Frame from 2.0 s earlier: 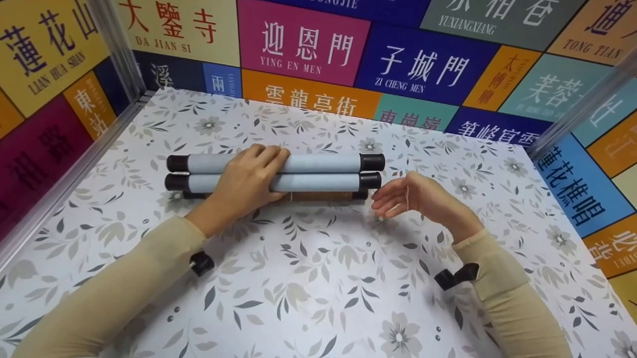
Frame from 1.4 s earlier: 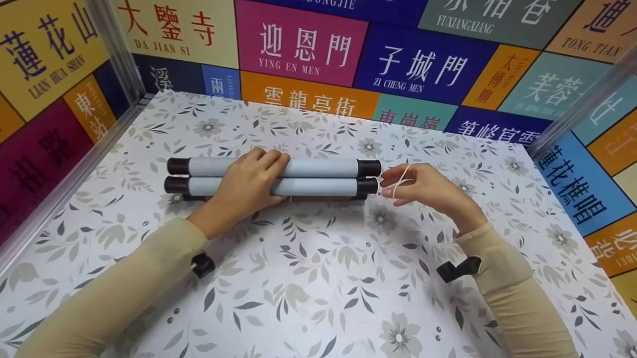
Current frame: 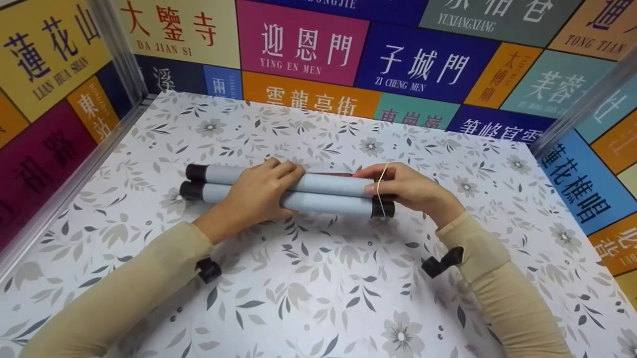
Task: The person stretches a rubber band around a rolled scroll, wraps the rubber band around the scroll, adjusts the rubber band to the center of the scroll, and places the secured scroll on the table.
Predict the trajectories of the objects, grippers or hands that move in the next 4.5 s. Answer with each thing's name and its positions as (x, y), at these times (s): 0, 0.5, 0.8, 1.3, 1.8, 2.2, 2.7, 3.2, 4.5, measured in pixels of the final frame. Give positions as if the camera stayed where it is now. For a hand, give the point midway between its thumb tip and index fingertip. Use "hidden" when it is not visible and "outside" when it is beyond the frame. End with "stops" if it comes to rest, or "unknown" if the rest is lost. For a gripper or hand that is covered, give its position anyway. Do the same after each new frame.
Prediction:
light blue rolled scroll: (291, 192) (298, 196) (299, 195) (294, 182) (289, 171) (291, 176) (294, 175) (299, 175) (293, 168)
white rubber band: (380, 190) (381, 202) (385, 203) (381, 173) (364, 144) (365, 152) (374, 165) (376, 160) (314, 143)
left hand: (308, 188) (315, 193) (317, 190) (310, 178) (302, 169) (307, 174) (308, 173) (310, 176) (312, 162)
right hand: (365, 181) (375, 197) (380, 198) (384, 170) (372, 181) (368, 187) (369, 180) (357, 188) (343, 207)

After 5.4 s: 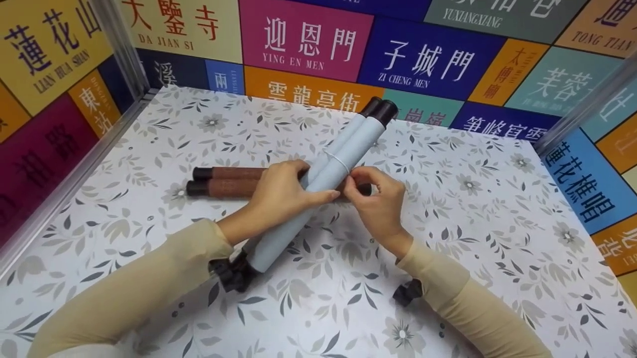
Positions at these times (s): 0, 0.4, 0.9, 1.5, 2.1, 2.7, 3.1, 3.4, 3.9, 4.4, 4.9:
light blue rolled scroll: (312, 192) (306, 190) (308, 189) (310, 178) (286, 177) (273, 179) (275, 175) (276, 177) (282, 179) stops
white rubber band: (338, 161) (343, 161) (344, 168) (342, 176) (355, 182) (380, 195) (364, 170) (357, 168) (357, 172) (377, 155) (359, 174)
left hand: (330, 181) (326, 174) (327, 175) (318, 177) (298, 172) (287, 175) (289, 170) (292, 172) (296, 173) stops
right hand: (356, 171) (375, 178) (370, 174) (378, 191) (383, 200) (377, 191) (361, 196) (359, 192) (353, 201) (369, 187) (345, 204)

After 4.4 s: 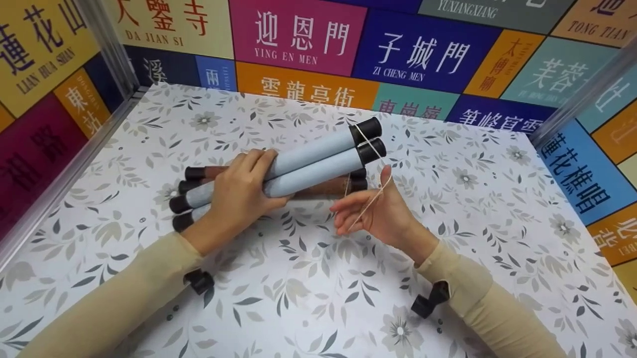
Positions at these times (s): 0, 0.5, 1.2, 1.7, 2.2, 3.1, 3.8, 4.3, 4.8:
light blue rolled scroll: (278, 175) (279, 178) (280, 183) (278, 197) (297, 197) (290, 174) (271, 182) (251, 177) (247, 178)
white rubber band: (372, 151) (355, 171) (367, 162) (366, 179) (378, 189) (359, 146) (356, 190) (357, 198) (359, 203)
left hand: (290, 170) (291, 172) (293, 177) (299, 189) (307, 192) (297, 173) (279, 177) (272, 170) (272, 166)
right hand: (365, 183) (341, 201) (368, 165) (371, 155) (372, 176) (376, 165) (372, 185) (361, 185) (359, 184)

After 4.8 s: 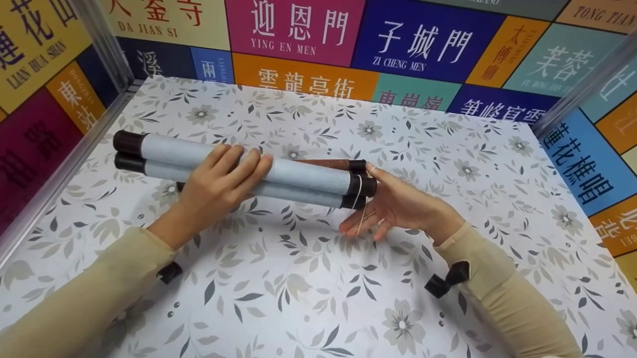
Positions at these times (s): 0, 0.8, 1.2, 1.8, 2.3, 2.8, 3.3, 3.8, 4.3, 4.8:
light blue rolled scroll: (245, 172) (241, 181) (239, 184) (243, 188) (258, 186) (273, 187) (282, 190) (307, 189) (327, 212) (327, 215)
white rubber band: (359, 197) (362, 197) (360, 195) (365, 186) (370, 165) (387, 173) (395, 170) (404, 119) (379, 88) (373, 112)
left hand: (270, 160) (272, 164) (269, 167) (278, 178) (283, 177) (294, 181) (301, 184) (324, 183) (347, 198) (348, 204)
right hand: (360, 177) (355, 169) (355, 166) (358, 158) (373, 152) (382, 144) (387, 141) (414, 84) (395, 93) (388, 121)

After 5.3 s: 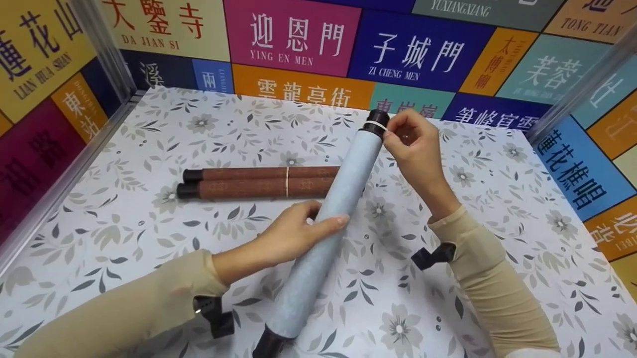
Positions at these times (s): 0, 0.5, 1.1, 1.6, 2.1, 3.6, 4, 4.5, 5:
light blue rolled scroll: (327, 227) (326, 226) (326, 224) (320, 230) (318, 238) (357, 224) (352, 226) (344, 227) (345, 226)
white rubber band: (377, 125) (372, 130) (368, 133) (369, 139) (367, 145) (355, 121) (352, 127) (339, 142) (349, 138)
left hand: (347, 212) (344, 215) (342, 210) (340, 219) (344, 224) (357, 191) (356, 195) (353, 189) (350, 185)
right hand: (391, 129) (395, 134) (388, 148) (393, 135) (383, 131) (382, 127) (368, 123) (354, 140) (367, 139)

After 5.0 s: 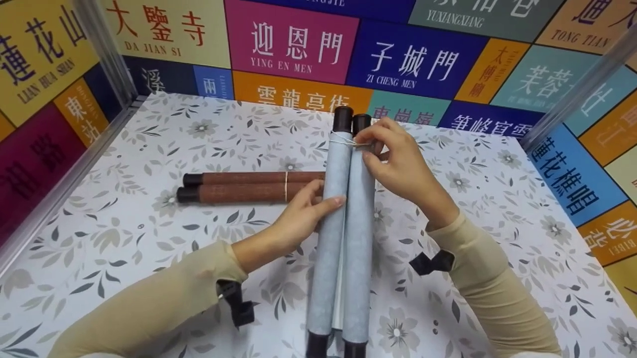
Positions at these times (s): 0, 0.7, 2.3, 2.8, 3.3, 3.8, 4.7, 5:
light blue rolled scroll: (343, 229) (339, 236) (346, 254) (345, 268) (344, 253) (342, 229) (348, 203) (352, 208)
white rubber band: (347, 142) (345, 151) (374, 169) (384, 195) (381, 176) (357, 148) (361, 128) (375, 131)
left hand: (349, 189) (360, 193) (375, 211) (384, 235) (375, 211) (366, 185) (367, 192) (371, 198)
right hand: (365, 144) (365, 151) (355, 160) (373, 159) (371, 118) (367, 130) (367, 129) (394, 93)

